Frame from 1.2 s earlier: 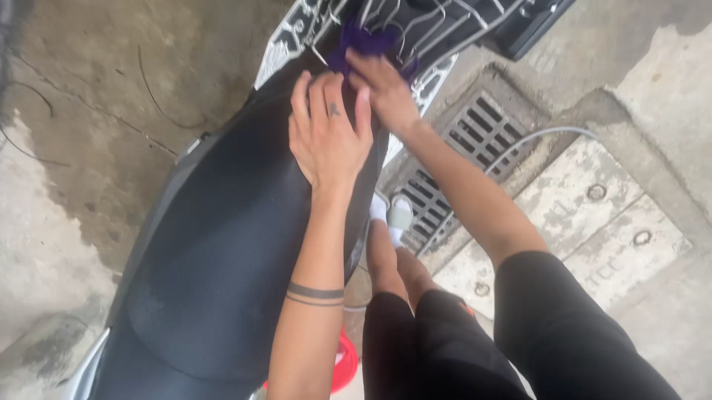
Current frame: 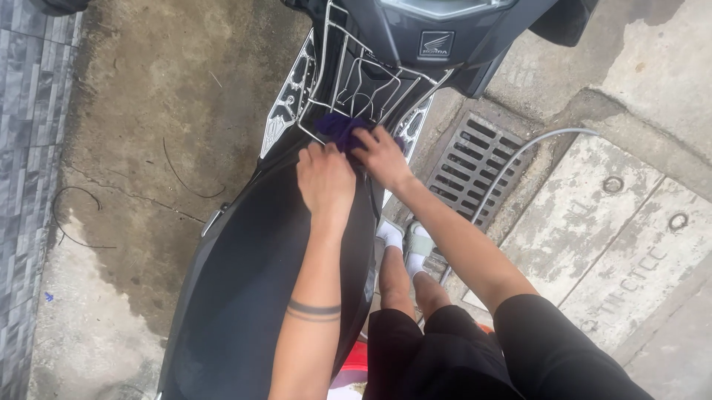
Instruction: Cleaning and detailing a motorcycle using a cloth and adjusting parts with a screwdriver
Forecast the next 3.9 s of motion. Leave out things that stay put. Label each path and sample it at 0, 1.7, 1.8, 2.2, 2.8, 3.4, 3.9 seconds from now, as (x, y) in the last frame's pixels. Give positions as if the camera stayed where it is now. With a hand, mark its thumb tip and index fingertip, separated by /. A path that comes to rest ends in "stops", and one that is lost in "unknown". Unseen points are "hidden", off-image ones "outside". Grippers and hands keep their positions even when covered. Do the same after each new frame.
purple cloth: (347, 131) (360, 62) (372, 105) (377, 109) (426, 143) (382, 69) (351, 83)
hinged chrome wire rack clamp: (367, 91) (367, 100) (363, 95) (367, 97) (367, 97) (353, 94) hidden
left hand: (340, 157)/(332, 154) (349, 129)/(348, 122) (346, 127)/(346, 120) (348, 129)/(346, 114) (352, 129)/(320, 115) (369, 137)/(348, 130) (362, 143)/(356, 139)
right hand: (358, 153)/(355, 153) (367, 83)/(363, 68) (370, 92)/(365, 72) (351, 121)/(354, 100) (455, 128)/(453, 128) (386, 44)/(382, 40) (394, 90)/(386, 79)

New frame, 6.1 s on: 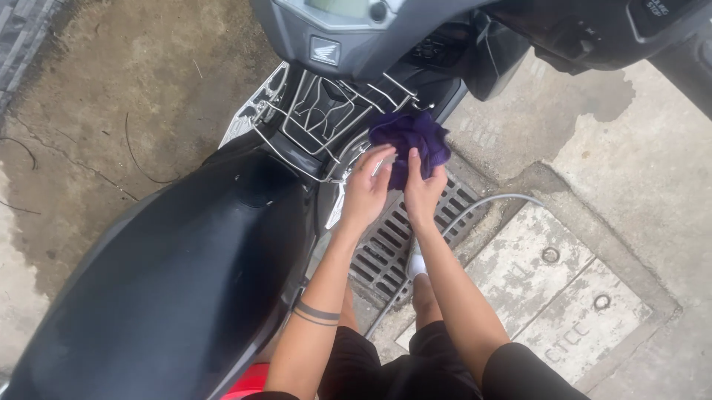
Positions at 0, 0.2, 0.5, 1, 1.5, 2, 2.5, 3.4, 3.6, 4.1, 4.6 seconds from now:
purple cloth: (409, 142) (461, 101) (416, 130) (446, 79) (437, 118) (451, 79) (452, 94) (437, 128) (477, 70) (431, 136) (391, 135)
left hand: (386, 165)/(393, 147) (402, 166)/(402, 153) (417, 167)/(414, 154) (390, 175)/(387, 166) (443, 139)/(414, 121) (444, 142)/(414, 120) (439, 140)/(413, 119) (425, 171)/(425, 160) (435, 156)/(429, 136) (396, 185)/(395, 175) (375, 188)/(377, 180)
right hand: (412, 148)/(415, 145) (433, 114)/(453, 97) (422, 144)/(417, 133) (446, 86)/(447, 80) (444, 118)/(433, 121) (435, 88)/(428, 85) (457, 102)/(447, 100) (431, 139)/(445, 120) (473, 82)/(487, 62) (413, 136)/(407, 130) (396, 129)/(390, 125)

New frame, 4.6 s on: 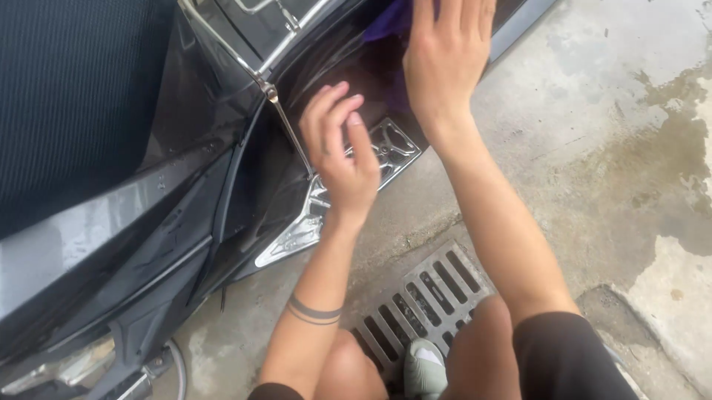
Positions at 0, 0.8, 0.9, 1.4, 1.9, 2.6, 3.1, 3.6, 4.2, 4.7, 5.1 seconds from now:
purple cloth: (406, 28) (453, 92) (493, 84) outside outside outside outside (497, 64) outside (507, 38) (525, 36)
left hand: (346, 114)/(355, 97) (468, 139)/(467, 102) (516, 143)/(516, 100) (622, 22)/(624, 2) (620, 6)/outside outside outside outside outside outside outside
right hand: (417, 14)/outside (446, 108)/(437, 100) (497, 87)/(489, 78) (628, 50)/(662, 17) outside outside (519, 20)/outside (482, 69)/(511, 56) (537, 15)/(564, 7) (473, 61)/(506, 53) (487, 45)/(529, 36)

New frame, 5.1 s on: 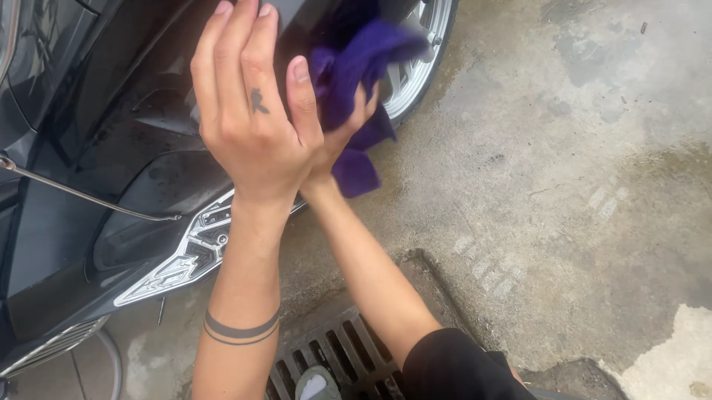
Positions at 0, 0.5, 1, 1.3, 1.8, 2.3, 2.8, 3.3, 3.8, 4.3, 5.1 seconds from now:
purple cloth: (358, 83) (333, 138) (380, 127) (378, 100) (401, 149) (362, 128) (309, 90) (310, 156) (322, 112) (321, 120) (384, 41)
left hand: (293, 58)/(271, 7) (304, 202)/(308, 174) (338, 152)/(337, 129) (324, 134)/(323, 105) (382, 202)/(390, 204) (266, 185)/(270, 167) (187, 187)/(196, 156) (152, 183)/(150, 158) (228, 156)/(181, 112) (239, 134)/(173, 89) (262, 143)/(202, 94)
right hand: (307, 96)/(361, 83) (346, 163)/(367, 131) (379, 129)/(398, 105) (349, 115)/(338, 101) (423, 133)/(411, 123) (352, 154)/(367, 136) (259, 139)/(291, 114) (272, 155)/(306, 136) (291, 129)/(292, 95) (257, 96)/(265, 65) (359, 54)/(397, 24)

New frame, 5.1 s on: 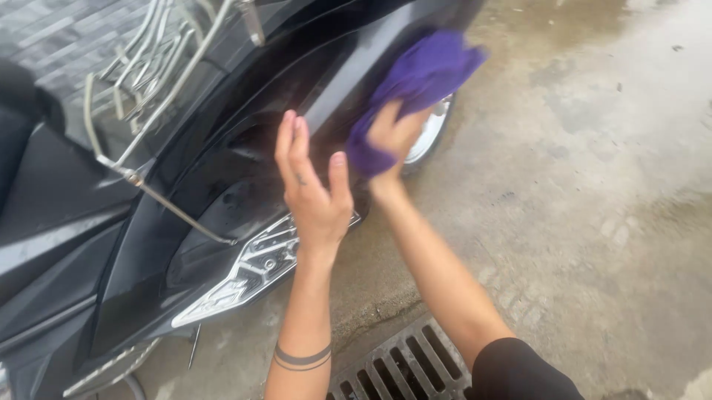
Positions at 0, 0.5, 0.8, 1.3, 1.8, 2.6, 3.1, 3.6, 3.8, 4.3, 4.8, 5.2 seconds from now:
purple cloth: (414, 89) (369, 136) (308, 198) (194, 172) (212, 152) (274, 156) (204, 202) (237, 213) (275, 194) (299, 218) (313, 215) (308, 211)
left hand: (337, 154)/(302, 119) (328, 152)/(304, 118) (331, 243)/(282, 160) (220, 179)/(194, 158) (236, 149)/(202, 129) (288, 169)/(270, 146) (204, 217)/(192, 193) (246, 224)/(242, 201) (292, 209)/(289, 195) (272, 254)/(268, 242) (258, 271)/(257, 259) (260, 279)/(261, 269)
right hand: (396, 98)/(423, 77) (345, 150)/(365, 125) (291, 196)/(283, 178) (291, 164)/(284, 148) (302, 147)/(321, 116) (334, 156)/(324, 137) (334, 161)/(325, 140) (299, 235)/(283, 218) (323, 230)/(318, 207) (268, 243)/(278, 206) (306, 240)/(290, 218) (318, 223)/(302, 208)

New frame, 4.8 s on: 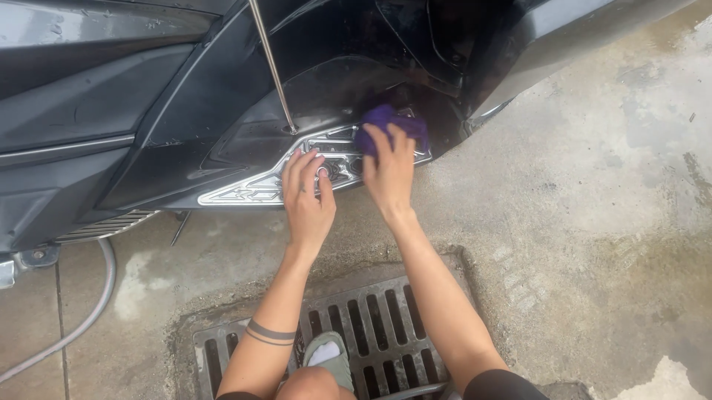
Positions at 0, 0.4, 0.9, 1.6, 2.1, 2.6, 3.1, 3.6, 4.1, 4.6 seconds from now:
purple cloth: (392, 133) (388, 126) (415, 134) (426, 126) (356, 157) (279, 175) (265, 157) (244, 176) (313, 113) (218, 176)
left hand: (319, 173)/(321, 159) (320, 184)/(325, 172) (414, 112)/(400, 96) (414, 122)/(419, 101) (314, 187)/(327, 169) (204, 178)/(216, 167) (177, 200)/(173, 191) (205, 194)/(199, 189) (258, 169)/(255, 160) (217, 215)/(208, 200)
right hand: (369, 158)/(366, 126) (391, 144)/(385, 120) (431, 147)/(448, 117) (419, 155)/(433, 132) (376, 170)/(383, 129) (269, 211)/(253, 178) (259, 165)/(248, 142) (230, 197)/(225, 156) (312, 124)/(316, 99) (217, 200)/(216, 171)

